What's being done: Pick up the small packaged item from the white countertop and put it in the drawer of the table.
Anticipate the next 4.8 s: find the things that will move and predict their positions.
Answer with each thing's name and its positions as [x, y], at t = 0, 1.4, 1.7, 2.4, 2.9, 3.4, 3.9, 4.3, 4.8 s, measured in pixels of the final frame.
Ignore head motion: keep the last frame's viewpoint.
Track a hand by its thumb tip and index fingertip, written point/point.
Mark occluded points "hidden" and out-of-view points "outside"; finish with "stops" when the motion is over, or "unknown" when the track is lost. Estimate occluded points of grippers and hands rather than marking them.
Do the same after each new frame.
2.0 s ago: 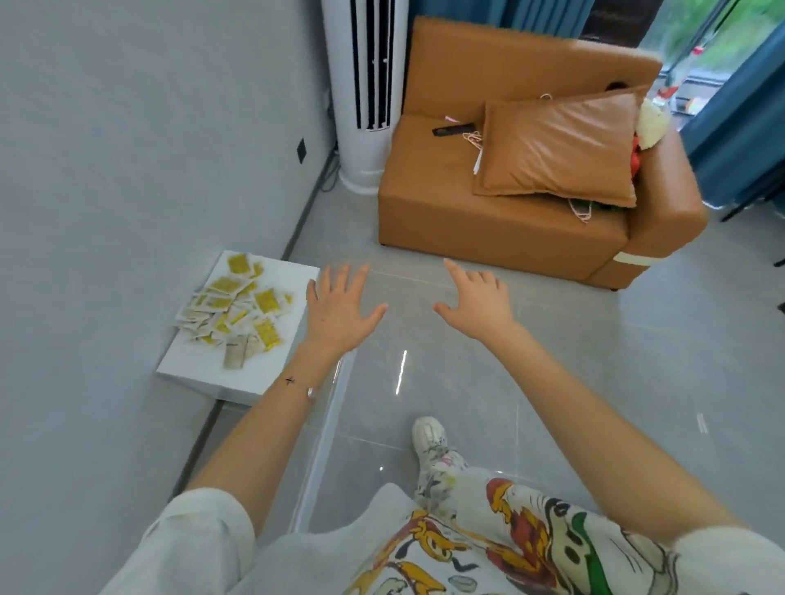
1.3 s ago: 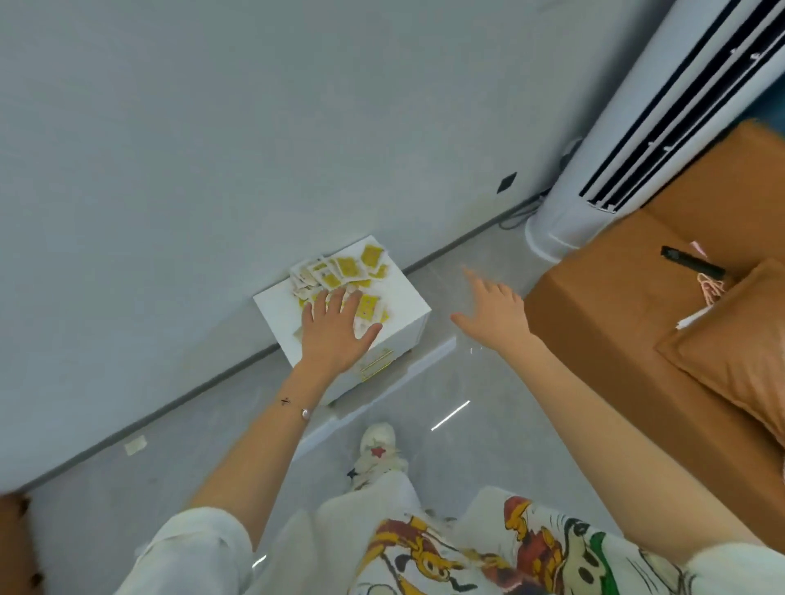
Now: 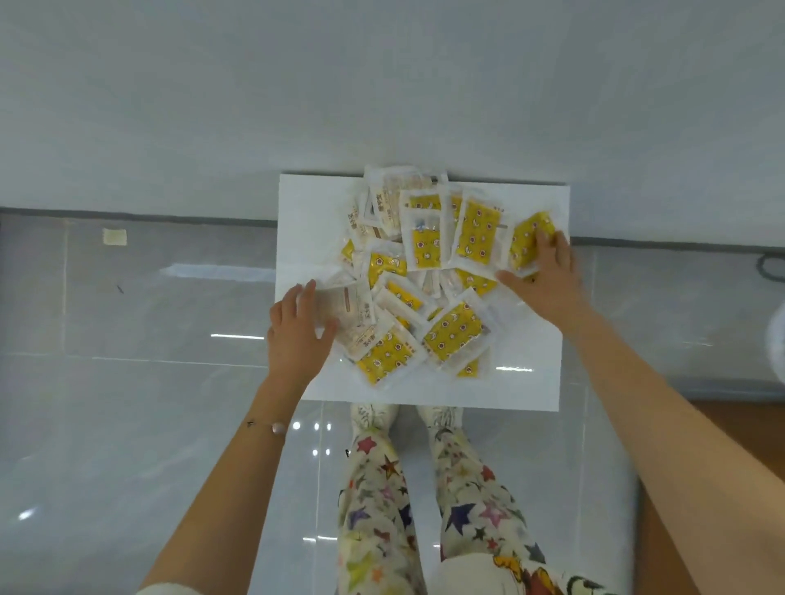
bunch of beige and white packets: [337, 303] [334, 325] [332, 322] outside outside outside outside outside outside
bunch of yellow and white packets: [530, 240] [512, 315] [525, 292] [228, 465] hidden hidden hidden outside outside
left hand: [334, 319]/[307, 283] [339, 344]/[315, 324] [339, 343]/[313, 320] outside unknown
right hand: [498, 272]/[539, 233] [518, 328]/[527, 314] [530, 299]/[544, 284] unknown

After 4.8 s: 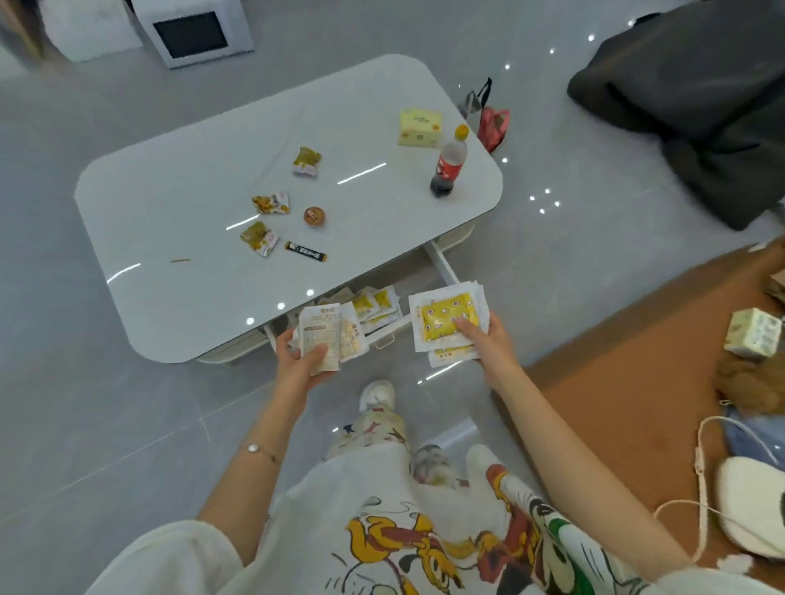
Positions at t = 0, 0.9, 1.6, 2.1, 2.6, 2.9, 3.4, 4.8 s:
bunch of beige and white packets: [328, 335] [343, 315] [348, 322] stops
bunch of yellow and white packets: [449, 318] [402, 286] stops
left hand: [325, 349]/[301, 330] [346, 319]/[329, 314] [331, 279]/[301, 272] [185, 441]/[102, 447] outside outside outside outside
right hand: [453, 321]/[457, 311] [402, 285]/[412, 286] [380, 243]/[379, 213] [224, 336]/[170, 292] outside outside outside outside

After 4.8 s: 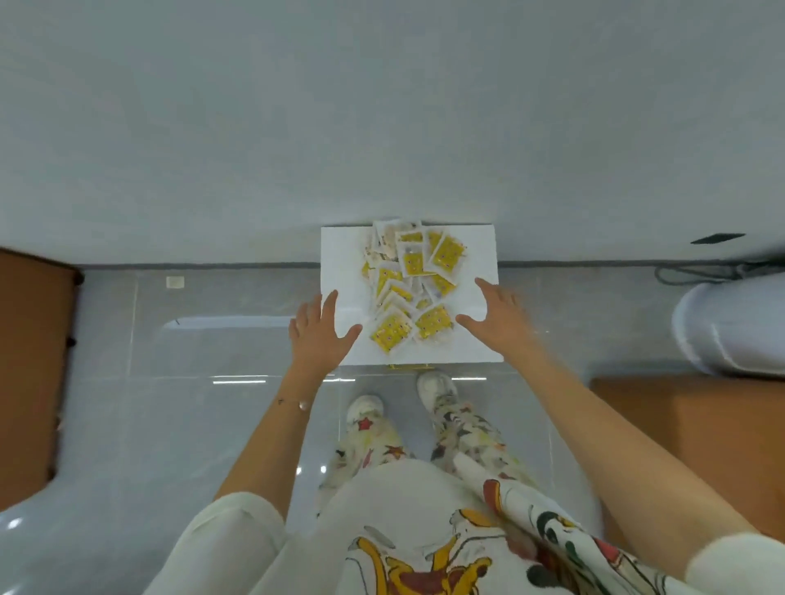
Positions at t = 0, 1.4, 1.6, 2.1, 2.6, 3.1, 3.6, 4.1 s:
bunch of yellow and white packets: [391, 331] [382, 321] [381, 319] [370, 308] [294, 374] outside outside outside
bunch of yellow and white packets: [448, 253] [444, 258] [456, 260] [437, 288] [375, 328] [13, 529] outside outside
left hand: [358, 324]/[331, 291] [387, 322]/[371, 315] [379, 321]/[366, 310] [370, 313]/[348, 306] [290, 379]/[243, 373] outside outside outside
right hand: [457, 314]/[479, 278] [439, 263]/[458, 245] [455, 266]/[470, 249] [437, 289]/[449, 262] [371, 334]/[375, 272] outside outside outside

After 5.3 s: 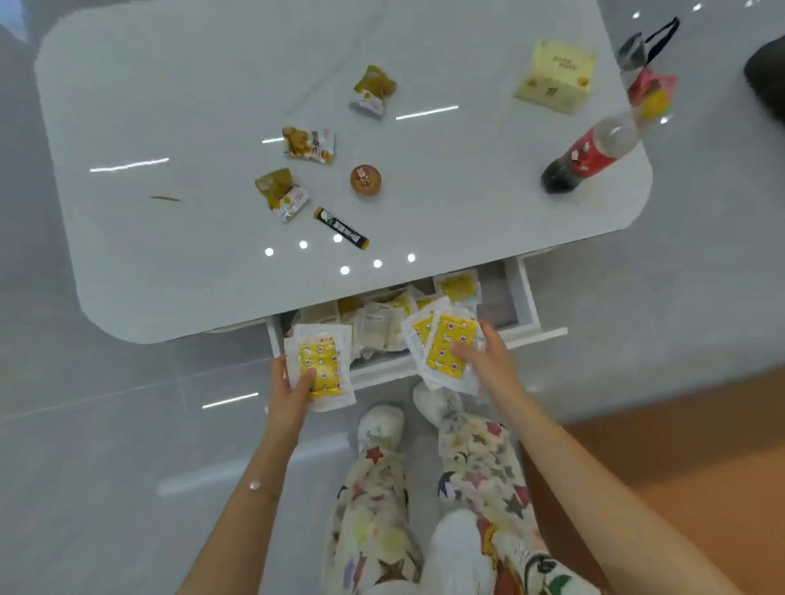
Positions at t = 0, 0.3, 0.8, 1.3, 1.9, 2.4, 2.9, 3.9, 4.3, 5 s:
bunch of yellow and white packets: [320, 366] [329, 340] [341, 340] stops
bunch of yellow and white packets: [448, 343] [418, 313] [412, 323] stops
left hand: [313, 371]/[299, 359] [324, 344]/[313, 334] [325, 344]/[305, 329] [272, 450]/[201, 406] outside unknown
right hand: [449, 348]/[461, 322] [421, 316]/[425, 302] [413, 316]/[421, 289] [415, 330]/[394, 242] outside unknown

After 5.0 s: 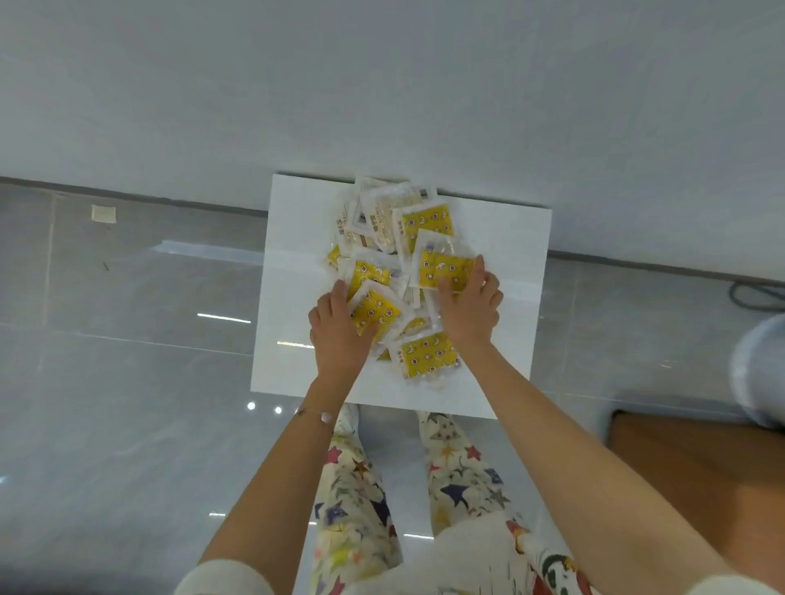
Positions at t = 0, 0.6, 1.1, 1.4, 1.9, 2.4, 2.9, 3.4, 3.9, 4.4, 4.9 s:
bunch of yellow and white packets: [374, 312] [355, 309] [324, 327] [231, 422] hidden hidden outside outside outside outside outside
bunch of yellow and white packets: [444, 270] [450, 287] [483, 285] [424, 302] outside outside outside outside outside outside outside
left hand: [380, 321]/[339, 286] [355, 318]/[342, 314] [328, 331]/[306, 311] [238, 433]/[200, 403] unknown
right hand: [441, 276]/[482, 257] [440, 299]/[458, 284] [479, 290]/[498, 274] [415, 321]/[434, 278] unknown

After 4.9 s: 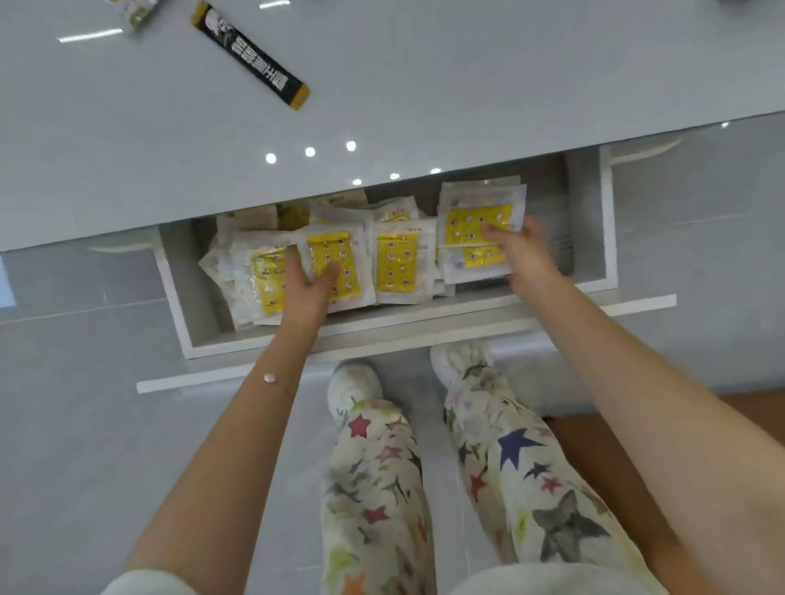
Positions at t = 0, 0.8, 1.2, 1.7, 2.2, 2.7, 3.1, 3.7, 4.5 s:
bunch of yellow and white packets: [332, 264] [323, 279] [323, 279] hidden hidden hidden hidden hidden hidden
bunch of yellow and white packets: [480, 229] [476, 246] [476, 246] hidden hidden hidden hidden hidden hidden

